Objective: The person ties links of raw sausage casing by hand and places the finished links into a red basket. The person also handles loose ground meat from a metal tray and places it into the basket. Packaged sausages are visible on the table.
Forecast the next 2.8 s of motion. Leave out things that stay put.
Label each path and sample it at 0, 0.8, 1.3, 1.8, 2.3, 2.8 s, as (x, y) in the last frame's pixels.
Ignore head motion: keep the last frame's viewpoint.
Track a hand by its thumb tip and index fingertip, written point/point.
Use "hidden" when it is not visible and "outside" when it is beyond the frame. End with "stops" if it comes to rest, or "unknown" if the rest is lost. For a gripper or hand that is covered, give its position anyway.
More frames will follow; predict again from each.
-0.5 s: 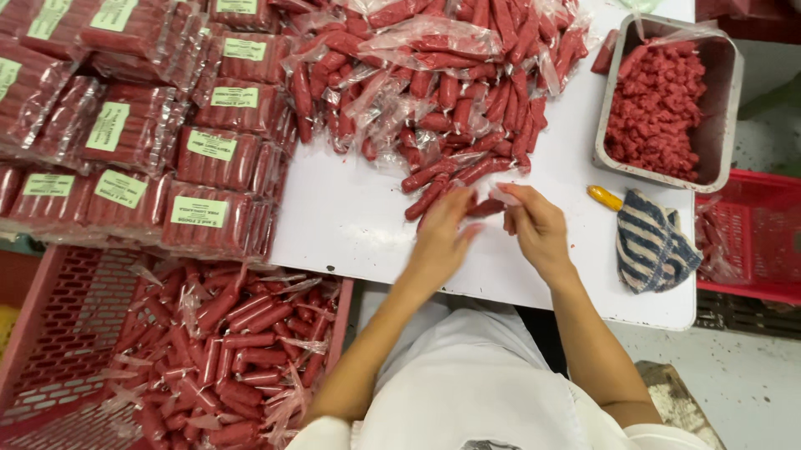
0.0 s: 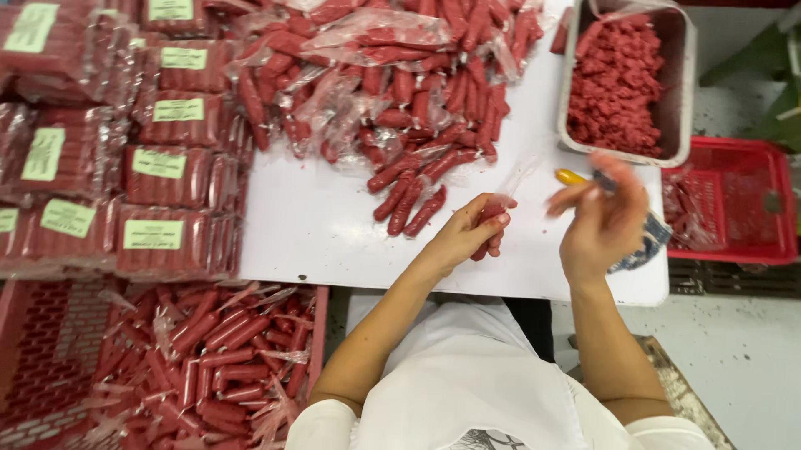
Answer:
red sausage link in clear casing: (489, 228) (507, 295) (457, 198) (476, 240) (487, 242) (473, 240)
left hand: (505, 217)/(511, 204) (538, 270)/(533, 290) (450, 222)/(447, 215) (488, 226)/(485, 220) (483, 222)/(480, 220) (470, 214)/(471, 217)
right hand: (598, 187)/(618, 168) (515, 208)/(514, 210) (456, 226)/(463, 231) (504, 226)/(488, 226) (490, 221)/(488, 213) (485, 216)/(475, 210)

